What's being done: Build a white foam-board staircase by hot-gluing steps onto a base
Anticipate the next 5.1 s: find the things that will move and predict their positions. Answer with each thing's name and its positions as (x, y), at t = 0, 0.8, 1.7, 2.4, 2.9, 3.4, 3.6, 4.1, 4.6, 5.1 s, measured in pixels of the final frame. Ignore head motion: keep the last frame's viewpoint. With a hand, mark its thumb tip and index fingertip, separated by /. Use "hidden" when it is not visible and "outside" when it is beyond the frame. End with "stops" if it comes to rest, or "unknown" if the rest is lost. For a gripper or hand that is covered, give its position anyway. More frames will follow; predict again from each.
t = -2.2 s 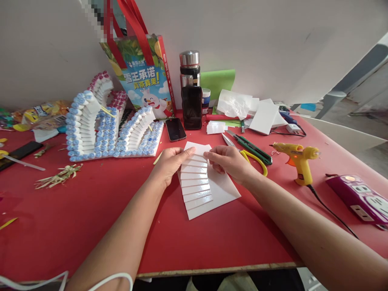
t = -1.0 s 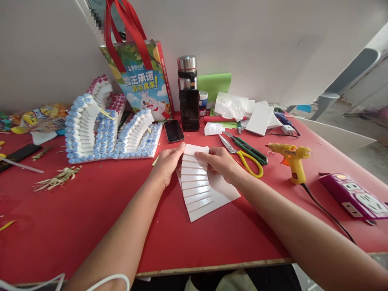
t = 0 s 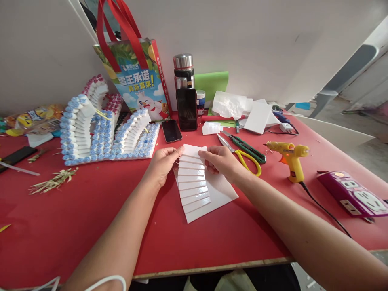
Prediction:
white foam step with black mark: hidden hidden (213, 127) (216, 114) (205, 151) (203, 135) (204, 141) (199, 143) (198, 144) (213, 125)
left hand: (187, 148)/(183, 158) (168, 139)/(166, 155) (209, 134)/(210, 129) (218, 107)/(226, 114) (200, 145)/(214, 154) (190, 130)/(189, 146) (190, 140)/(194, 141) (193, 158)/(186, 131) (195, 156)/(187, 130) (168, 138)/(163, 121)
right hand: (199, 153)/(210, 162) (216, 139)/(219, 147) (218, 142)/(227, 151) (230, 124)/(226, 133) (218, 137)/(219, 146) (217, 138)/(217, 143) (218, 142)/(215, 138) (209, 153)/(207, 135) (207, 154)/(206, 136) (216, 138)/(220, 133)

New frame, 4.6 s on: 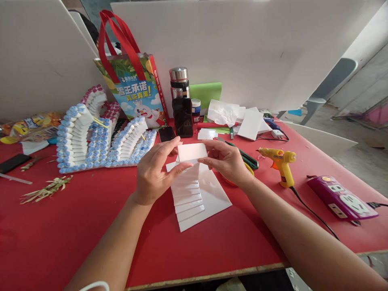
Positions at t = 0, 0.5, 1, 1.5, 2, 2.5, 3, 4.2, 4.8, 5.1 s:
white foam step with black mark: (192, 152) (208, 133) (203, 147) stops
white foam step with black printed pattern: hidden hidden hidden hidden (206, 132) (206, 132) (209, 127) (161, 144) stops
left hand: (189, 164)/(181, 139) (163, 146)/(158, 131) (164, 150)/(159, 134) (163, 149)/(160, 135) (164, 150)/(163, 137) (163, 150)/(163, 137) (162, 149)/(161, 138) (159, 142)/(162, 135) (162, 146)/(158, 140) (162, 147)/(158, 141)
right hand: (200, 162)/(200, 144) (210, 145)/(214, 140) (211, 142)/(214, 140) (214, 134)/(212, 130) (212, 138)/(211, 134) (215, 133)/(212, 130) (214, 135)/(214, 131) (229, 179)/(219, 176) (210, 214)/(196, 211) (211, 208)/(195, 203)

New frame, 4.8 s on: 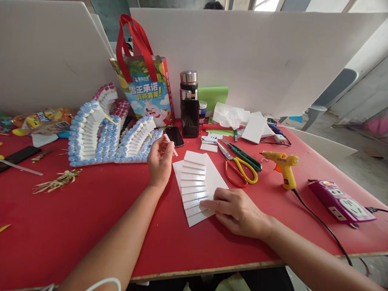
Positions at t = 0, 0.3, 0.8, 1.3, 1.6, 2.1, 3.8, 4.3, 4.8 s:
white foam step: hidden hidden hidden hidden hidden (217, 136) (212, 133) (217, 122) (225, 173)
right hand: (217, 210)/(203, 206) (217, 205)/(202, 200) (214, 193)/(199, 191) (213, 189)/(200, 187) (215, 186)/(201, 183) (216, 181)/(202, 175) (216, 136)/(216, 134) (223, 129)/(220, 127) (235, 177)/(230, 177)

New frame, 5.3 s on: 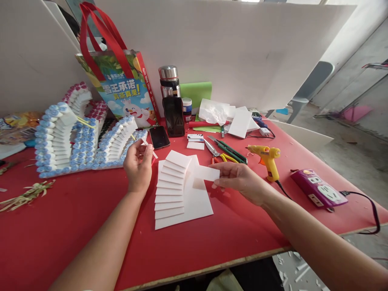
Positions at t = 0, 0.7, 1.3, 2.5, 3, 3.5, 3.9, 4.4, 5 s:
white foam step: (207, 173) (201, 150) stops
white foam step: hidden hidden (194, 133) (183, 138) (200, 131) (198, 143) stops
white foam step with blue mark: hidden (189, 140) (189, 140) (189, 140) (189, 140) (189, 140) (188, 141) (188, 132) (191, 129)
right hand: (216, 182)/(208, 169) (205, 136)/(203, 132) (201, 134)/(194, 135) (192, 143)/(185, 135) (206, 135)/(202, 127) (202, 139)/(197, 138) (195, 142)/(190, 142) (192, 132)/(190, 134) (195, 130)/(195, 128)

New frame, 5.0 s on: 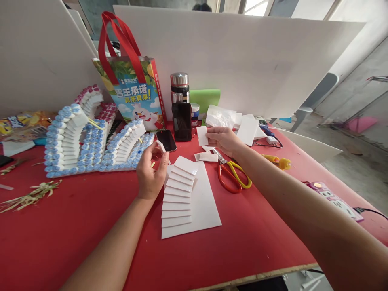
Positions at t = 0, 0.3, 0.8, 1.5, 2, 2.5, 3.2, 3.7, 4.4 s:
white foam step with black printed pattern: (162, 148) (161, 148) (162, 149) (161, 148) (162, 148) (161, 148) (161, 147) (198, 168) (225, 181)
white foam step: (209, 157) (209, 157) (209, 157) (209, 157) (203, 157) (204, 152) (223, 204) stops
white foam step with blue mark: (202, 136) (201, 141) (202, 145) (199, 147) (201, 145) stops
yellow hot glue gun: (278, 162) (278, 162) (278, 162) (278, 162) (278, 162) (278, 162) (278, 162) (288, 164) (302, 168)
left hand: (167, 154)/(158, 143) (166, 155)/(158, 143) (167, 154)/(159, 143) (167, 154)/(159, 143) (168, 155)/(160, 143) (166, 154)/(158, 143) (166, 154)/(159, 143) (202, 175)/(201, 158) (221, 182)/(221, 179)
right hand: (204, 136)/(204, 134) (203, 140)/(202, 138) (206, 142)/(201, 140) (210, 148)/(203, 140) (208, 165)/(204, 162) (205, 156)/(203, 145) (277, 175)/(275, 174) unknown

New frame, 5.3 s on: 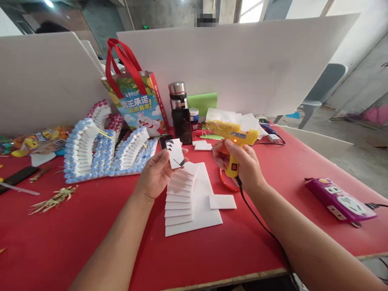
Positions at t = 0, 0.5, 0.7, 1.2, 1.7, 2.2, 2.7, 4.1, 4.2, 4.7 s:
white foam step with black printed pattern: (175, 154) (179, 157) (180, 158) (184, 161) (184, 161) (184, 161) (184, 161) (176, 154) (175, 153) (171, 151)
yellow hot glue gun: (234, 139) (218, 159) (218, 159) (219, 158) (219, 158) (219, 158) (219, 159) (211, 166) (210, 166) (208, 168)
left hand: (169, 149)/(179, 148) (172, 152)/(181, 154) (174, 154)/(184, 155) (179, 157)/(188, 158) (179, 158)/(188, 157) (180, 158)/(188, 156) (179, 158)/(188, 156) (172, 154)/(176, 154) (171, 154)/(176, 153) (169, 152)/(175, 149)
right hand: (226, 140)/(222, 153) (210, 161)/(209, 176) (210, 162)/(210, 177) (210, 161)/(210, 177) (210, 161)/(213, 179) (209, 162)/(215, 182) (209, 162)/(215, 183) (202, 173)/(212, 191) (201, 173)/(212, 191) (200, 175)/(211, 193)

